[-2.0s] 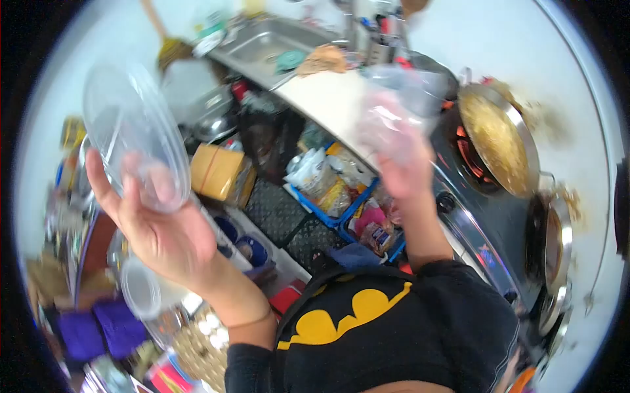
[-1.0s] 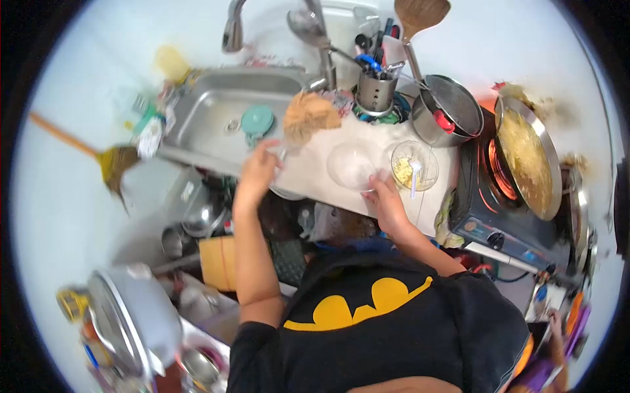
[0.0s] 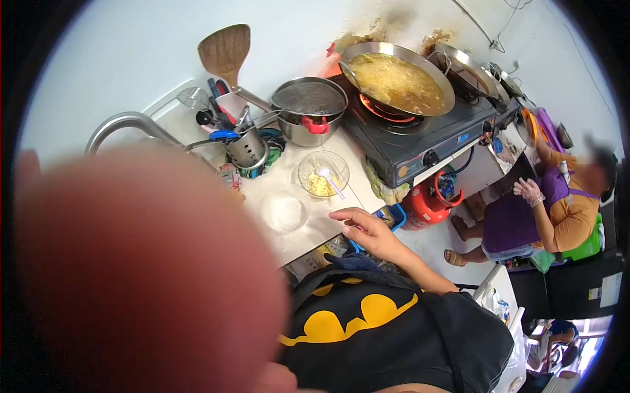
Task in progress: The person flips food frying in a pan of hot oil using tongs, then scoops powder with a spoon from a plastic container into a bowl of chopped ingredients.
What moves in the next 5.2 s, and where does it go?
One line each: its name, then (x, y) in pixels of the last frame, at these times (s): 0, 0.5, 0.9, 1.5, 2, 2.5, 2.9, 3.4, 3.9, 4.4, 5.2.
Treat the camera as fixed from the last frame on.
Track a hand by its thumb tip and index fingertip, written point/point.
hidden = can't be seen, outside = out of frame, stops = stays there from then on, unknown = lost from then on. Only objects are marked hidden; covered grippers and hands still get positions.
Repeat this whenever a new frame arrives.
left hand: (146, 192)/(250, 38) (265, 332)/(247, 85) outside/(327, 289) unknown
right hand: (344, 231)/(332, 217) (369, 230)/(358, 216) (462, 176)/(446, 152) unknown

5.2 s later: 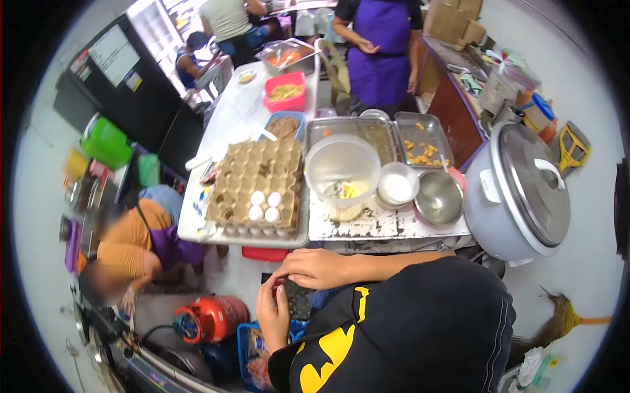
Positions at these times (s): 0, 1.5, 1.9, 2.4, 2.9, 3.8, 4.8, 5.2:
plastic container of white powder: (397, 185) (398, 185) (393, 221) (376, 263) (334, 296) (340, 271) (344, 249) (345, 249)
left hand: (279, 287)/(275, 276) (371, 225)/(369, 221) (368, 233)/(359, 236) (353, 270)/(354, 260) (324, 309)/(321, 302) (327, 280)/(325, 277) (329, 259)/(330, 260) (329, 255)/(337, 252)
right hand: (294, 279)/(277, 276) (403, 192)/(397, 202) (408, 229)/(403, 234) (392, 266)/(385, 250) (341, 289)/(337, 285) (362, 254)/(361, 256) (374, 251)/(373, 252) (363, 245)/(363, 247)

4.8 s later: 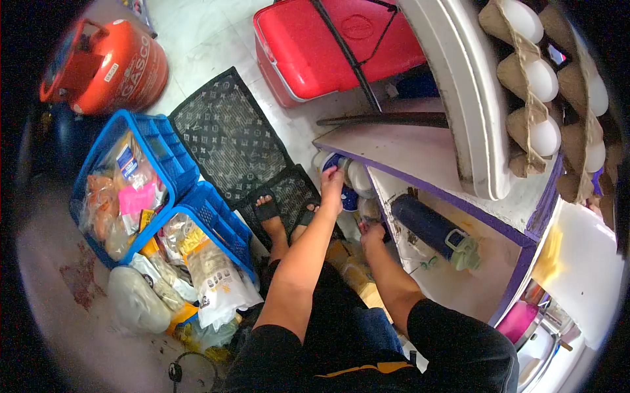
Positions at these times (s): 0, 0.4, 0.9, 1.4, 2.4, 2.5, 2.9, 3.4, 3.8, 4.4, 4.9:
left hand: (339, 169)/(334, 166) (349, 168)/(354, 172) (312, 226)/(310, 222) (313, 326)/(302, 305) outside outside unknown
right hand: (375, 220)/(371, 217) (375, 200)/(370, 198) (368, 216)/(360, 219) (363, 320)/(359, 308) (245, 272)/(243, 243) (243, 285)/(241, 257) (263, 239)/(265, 222) (264, 241)/(264, 226) (270, 221)/(268, 210) (273, 193)/(269, 190) (269, 205)/(266, 200)

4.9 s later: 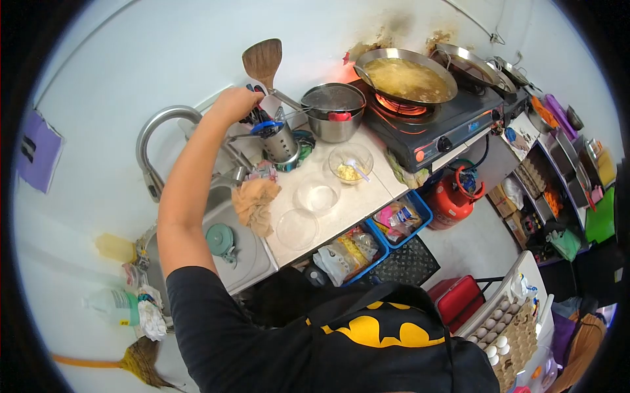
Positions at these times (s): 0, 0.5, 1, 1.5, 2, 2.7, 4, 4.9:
red silicone spatula: (258, 108) (253, 103) (255, 107) (255, 107) (276, 33) hidden hidden hidden
steel ladle with black handle: (207, 135) (207, 135) (207, 135) (207, 135) (207, 135) (207, 135) (207, 135) (190, 111)
left hand: (252, 103)/(254, 102) (244, 95)/(245, 94) (233, 126)/(235, 101) (245, 107)/(249, 103) (253, 1)/(248, 1) (435, 177)/(442, 161) (247, 161)/(237, 165) (209, 112)/(216, 114)
right hand: (407, 297)/(405, 295) (406, 299)/(405, 297) (405, 298)/(405, 297) (404, 300)/(404, 299) (418, 234)/(418, 225) unknown

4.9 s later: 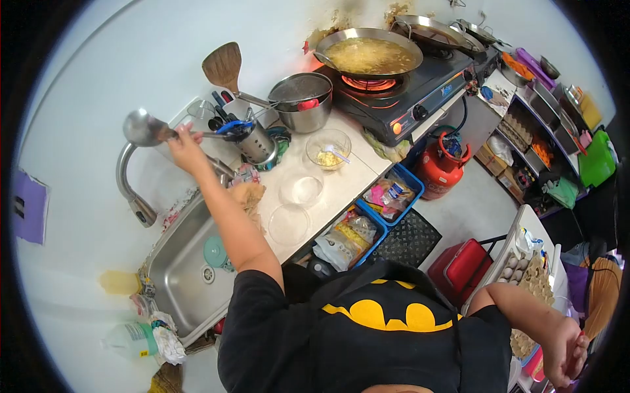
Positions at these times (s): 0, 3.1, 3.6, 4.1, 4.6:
red silicone spatula: (579, 352) hidden (232, 119) stops
blue-handled utensil: (233, 127) (233, 127) (233, 127) (248, 179) (206, 173)

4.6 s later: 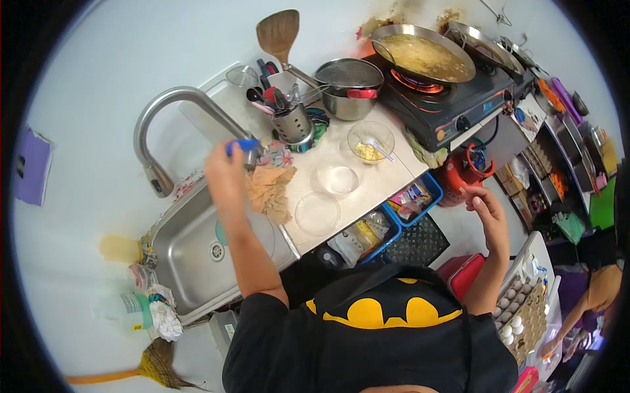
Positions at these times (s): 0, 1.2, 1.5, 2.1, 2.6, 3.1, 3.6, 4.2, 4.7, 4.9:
blue-handled utensil: (242, 146) (264, 94) (257, 91) stops
red-handled metal tongs: (361, 93) (361, 93) (361, 93) (361, 93) (361, 94) (365, 124) (432, 141) (464, 53) (467, 61) (485, 60)
left hand: (235, 145)/(228, 140) (256, 87)/(256, 76) (254, 100)/(245, 80) (309, 135)/(308, 124) (315, 101)/(319, 88) (306, 86)/(311, 78) (309, 84)/(310, 75) (316, 104)/(312, 89) (324, 132)/(312, 115) (315, 155)/(301, 141)
right hand: (475, 198)/(467, 190) (463, 205)/(458, 197) (444, 203)/(438, 198) (451, 206)/(444, 200) (377, 84)/(356, 84) (377, 125)/(362, 130) (461, 151)/(435, 164) (485, 68)/(482, 55) (491, 69)/(483, 55) (513, 69)/(501, 48)

